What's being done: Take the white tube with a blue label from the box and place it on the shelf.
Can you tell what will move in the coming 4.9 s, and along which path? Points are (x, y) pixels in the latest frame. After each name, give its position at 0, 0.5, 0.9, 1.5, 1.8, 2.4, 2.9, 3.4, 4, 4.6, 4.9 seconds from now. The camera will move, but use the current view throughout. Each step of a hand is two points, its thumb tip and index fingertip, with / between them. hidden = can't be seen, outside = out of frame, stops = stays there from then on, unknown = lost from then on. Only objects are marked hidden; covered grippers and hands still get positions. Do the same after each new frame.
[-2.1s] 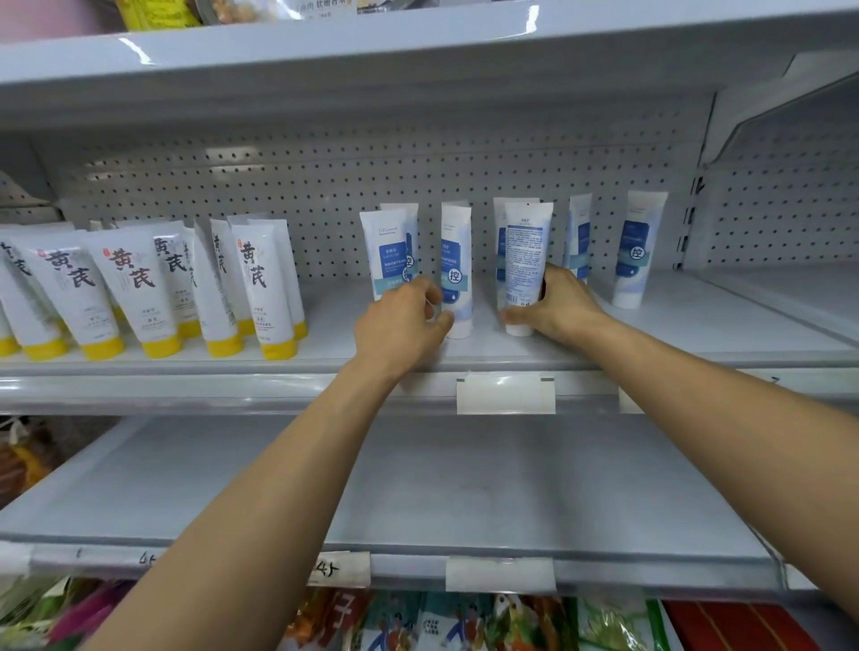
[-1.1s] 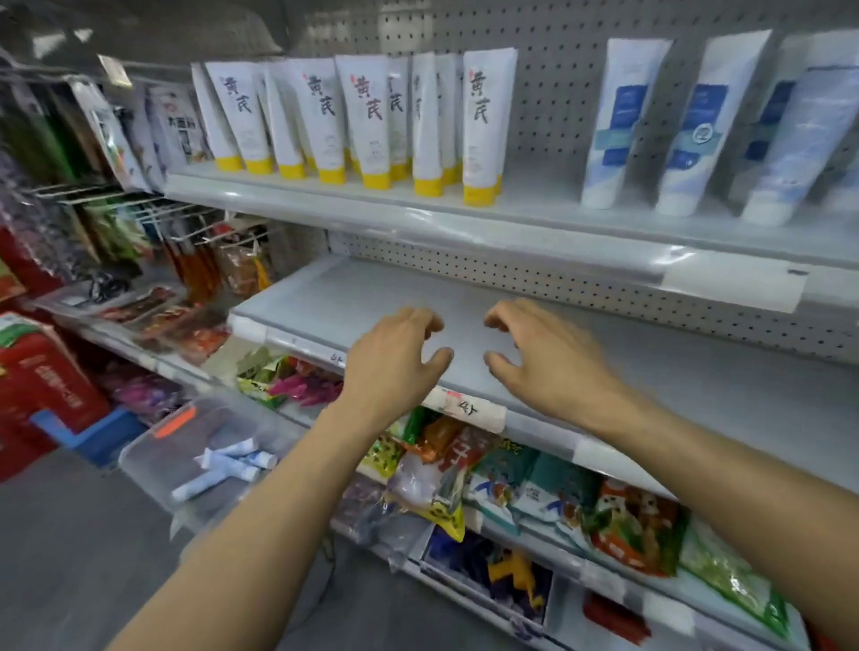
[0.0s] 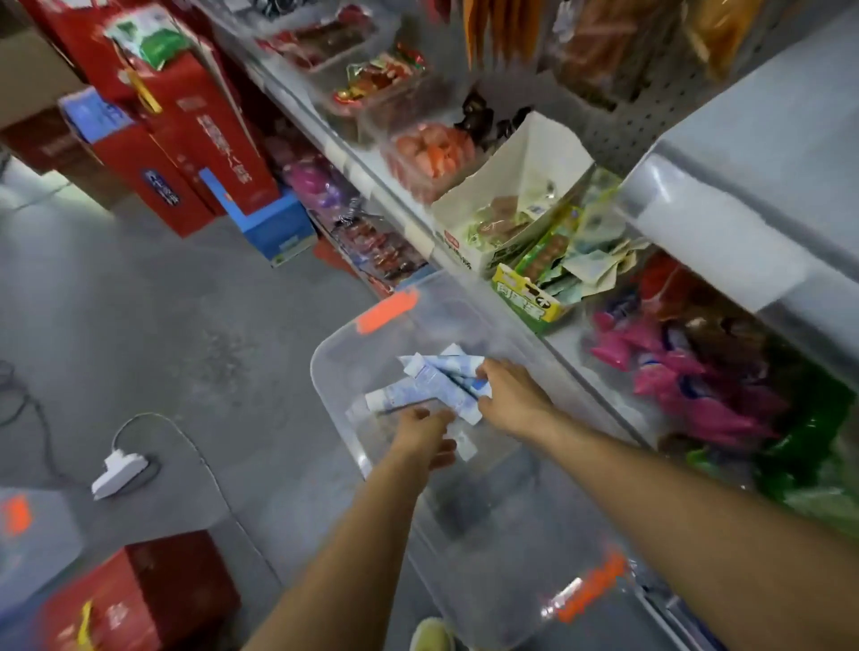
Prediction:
white tube with blue label: (463, 366) (454, 369) (491, 411) outside hidden hidden hidden hidden hidden hidden hidden
white tube with blue label: (444, 388) (433, 371) (454, 425) (763, 594) hidden hidden hidden hidden hidden hidden hidden
left hand: (452, 412)/(442, 415) (455, 381)/(467, 384) (465, 399)/(470, 406) outside/(801, 528) unknown
right hand: (473, 387)/(468, 360) (458, 389)/(461, 369) (499, 435)/(496, 425) outside unknown

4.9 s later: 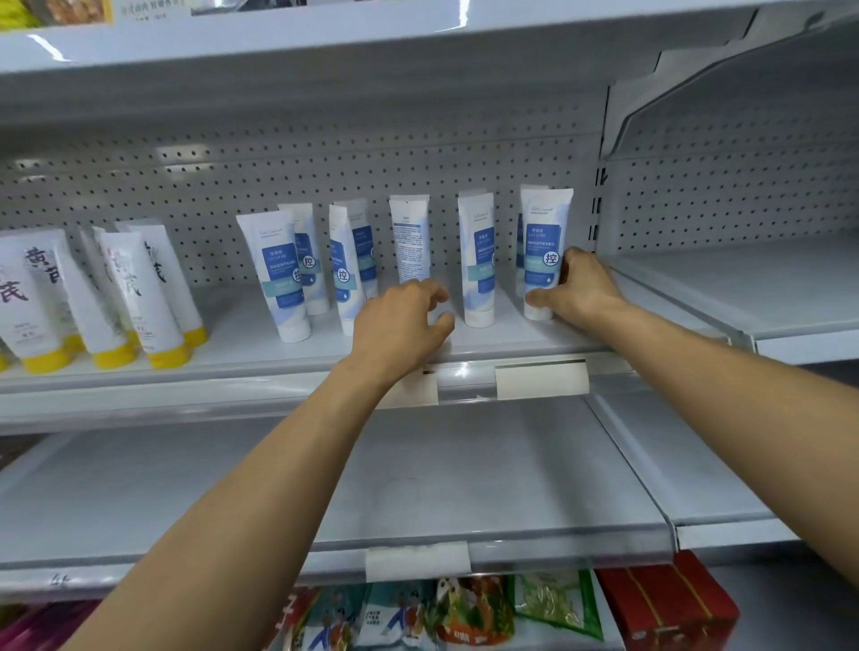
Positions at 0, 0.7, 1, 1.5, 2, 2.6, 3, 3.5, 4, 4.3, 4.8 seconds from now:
white tube with blue label: outside outside outside outside outside outside outside outside outside (210, 602) (515, 391)
white tube with blue label: outside outside outside outside outside outside outside outside outside (176, 633) (462, 404)
left hand: (452, 306)/(445, 287) (415, 372)/(411, 343) (272, 506)/(268, 468) outside outside outside outside outside outside (189, 648)/(213, 605) (481, 408)/(486, 384)
right hand: (526, 297)/(543, 268) (524, 358)/(525, 315) (337, 485)/(330, 433) outside outside outside outside outside outside outside/(240, 614) (509, 427)/(499, 395)

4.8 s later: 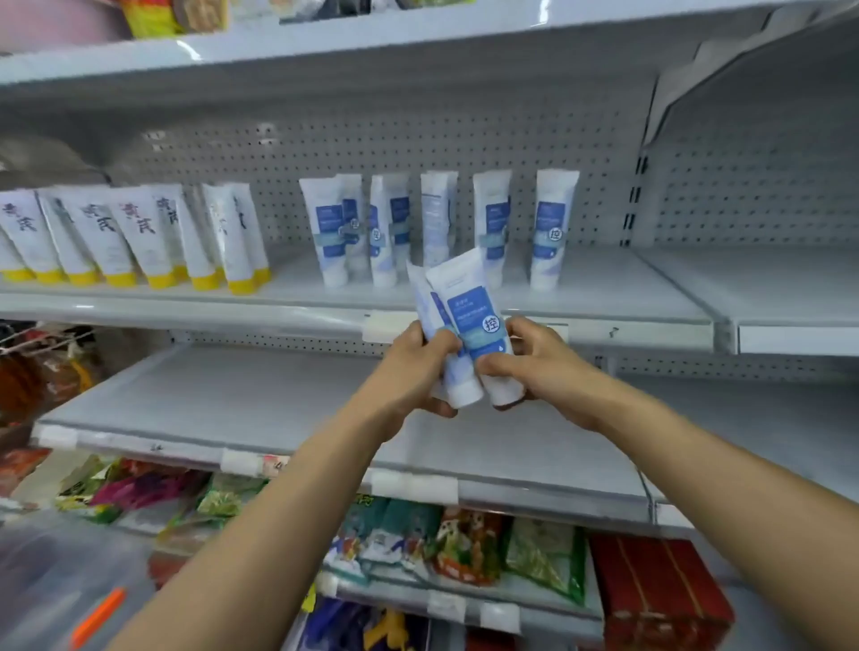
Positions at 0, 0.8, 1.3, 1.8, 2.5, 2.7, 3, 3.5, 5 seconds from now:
white tube with blue label: (476, 325) (618, 208) (607, 221) (611, 217) (666, 200) (666, 200) (666, 200) (666, 200) (597, 193)
white tube with blue label: (442, 336) (497, 253) (517, 242) (519, 243) (596, 235) (631, 235) (616, 236) (611, 238) (614, 248)
white tube with blue label: (551, 183) (551, 183) (551, 183) (551, 183) (551, 183) (551, 183) (551, 183) (551, 183) (563, 203)
left hand: (454, 339)/(464, 324) (512, 261)/(508, 265) (531, 244)/(530, 246) (532, 243)/(532, 244) (606, 245)/(593, 223) (599, 256)/(585, 238) (582, 242)/(573, 223) (594, 203)/(598, 197) (567, 180)/(569, 176)
right hand: (476, 359)/(476, 336) (590, 247)/(604, 226) (580, 261)/(596, 238) (590, 258)/(614, 240) (596, 270)/(599, 256) (618, 274)/(635, 248) (599, 269)/(620, 239) (592, 264)/(615, 240) (597, 188)/(594, 178)

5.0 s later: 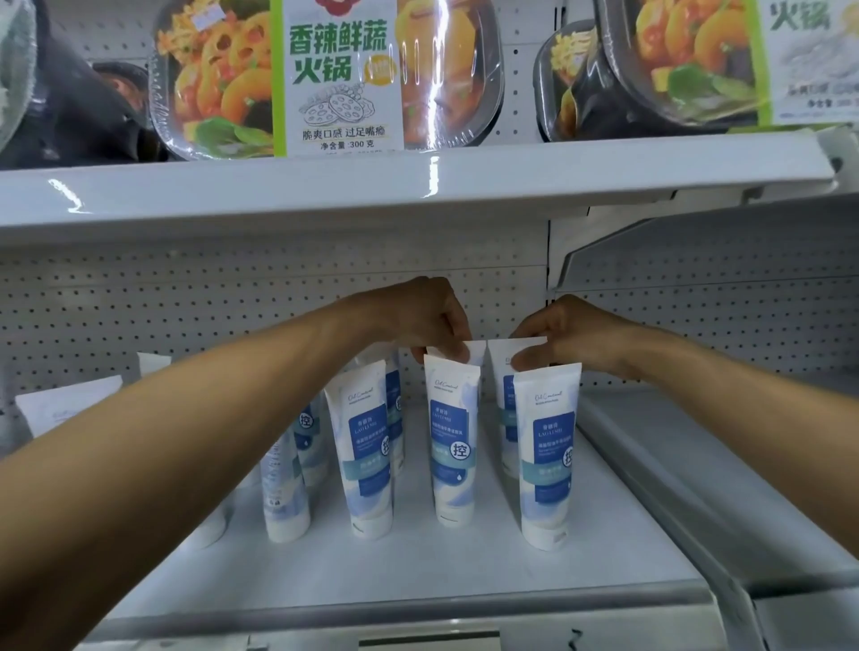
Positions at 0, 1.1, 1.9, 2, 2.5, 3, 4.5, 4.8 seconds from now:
white tube with blue label: (452, 438) (454, 447) (471, 447) stops
white tube with blue label: (511, 396) (512, 353) stops
white tube with blue label: (468, 383) (437, 407) stops
left hand: (469, 355)/(471, 351) (454, 395)/(479, 372) (476, 384)/(480, 375) (481, 384)/(484, 374) (487, 389)/(488, 371) (387, 332)/(389, 320) (405, 363)/(410, 354) (387, 363)/(389, 361)
right hand: (510, 366)/(503, 352) (539, 378)/(515, 365) (529, 409)/(531, 394) (529, 409)/(531, 394) (526, 403)/(522, 380) (490, 317)/(477, 305) (451, 338)/(435, 326) (446, 363)/(445, 360)

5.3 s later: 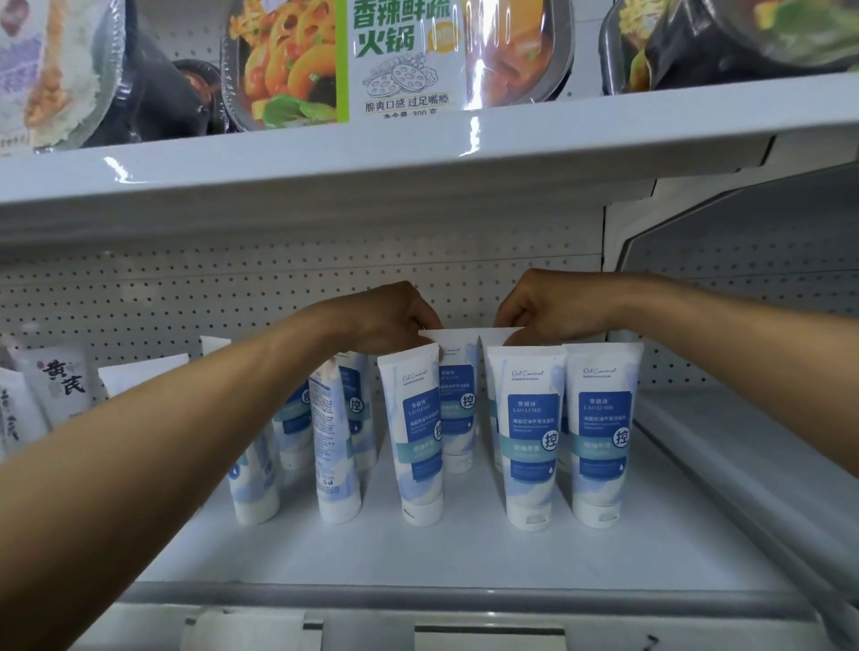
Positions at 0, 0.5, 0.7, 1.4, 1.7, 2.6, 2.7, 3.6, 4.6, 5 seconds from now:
white tube with blue label: (416, 434) (416, 434) (417, 433) (451, 434) stops
white tube with blue label: (455, 399) (409, 393) stops
white tube with blue label: (358, 403) (358, 403) (358, 403) (358, 403) (358, 403) (358, 403) (358, 403) (330, 385) (359, 396) (310, 357)
left hand: (445, 346)/(447, 348) (457, 293)/(428, 325) (460, 383)/(400, 372) (476, 394)/(453, 389) (475, 398)/(451, 391) (454, 341)/(447, 319) (413, 320)/(414, 299) (363, 360)/(371, 351) (397, 356)/(407, 348) (345, 296)/(364, 306)
right hand: (499, 350)/(496, 349) (492, 296)/(492, 301) (484, 367)/(488, 366) (500, 405)/(508, 390) (501, 407)/(507, 390) (479, 366)/(469, 349) (469, 352)/(461, 338) (430, 357)/(449, 354) (430, 357)/(438, 356) (390, 303)/(420, 319)

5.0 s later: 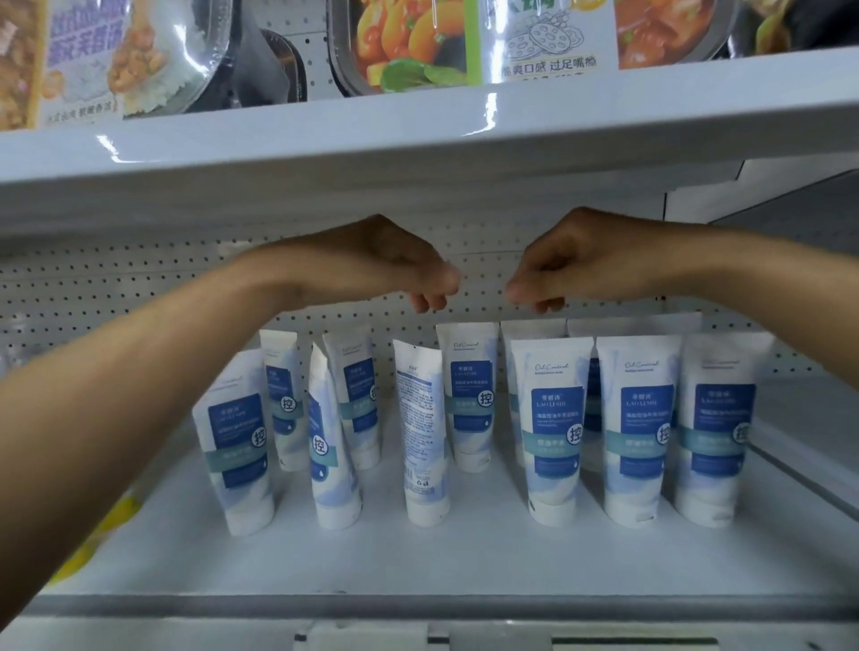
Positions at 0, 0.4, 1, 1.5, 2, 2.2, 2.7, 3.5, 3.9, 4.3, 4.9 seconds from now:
white tube with blue label: (423, 432) (428, 435) (439, 437) (463, 427) (469, 429) stops
white tube with blue label: (356, 396) (356, 396) (356, 396) (356, 396) (356, 396) (356, 396) (356, 396) (392, 395) (407, 397) (405, 396) (389, 401)
left hand: (459, 281)/(460, 294) (438, 398)/(452, 385) (470, 363)/(469, 368) (469, 383)/(473, 367) (476, 384)/(484, 369) (478, 385)/(485, 367) (456, 307)/(465, 296) (388, 346)/(393, 337) (403, 345)/(408, 341) (401, 347)/(407, 341) (318, 391)/(345, 378)
right hand: (502, 290)/(518, 308) (524, 393)/(532, 387) (524, 394)/(532, 389) (532, 396)/(536, 392) (528, 395)/(537, 389) (530, 394)/(537, 389) (494, 329)/(508, 341) (452, 344)/(457, 345) (453, 344)/(452, 346) (447, 336)/(443, 336) (432, 389)/(448, 383)

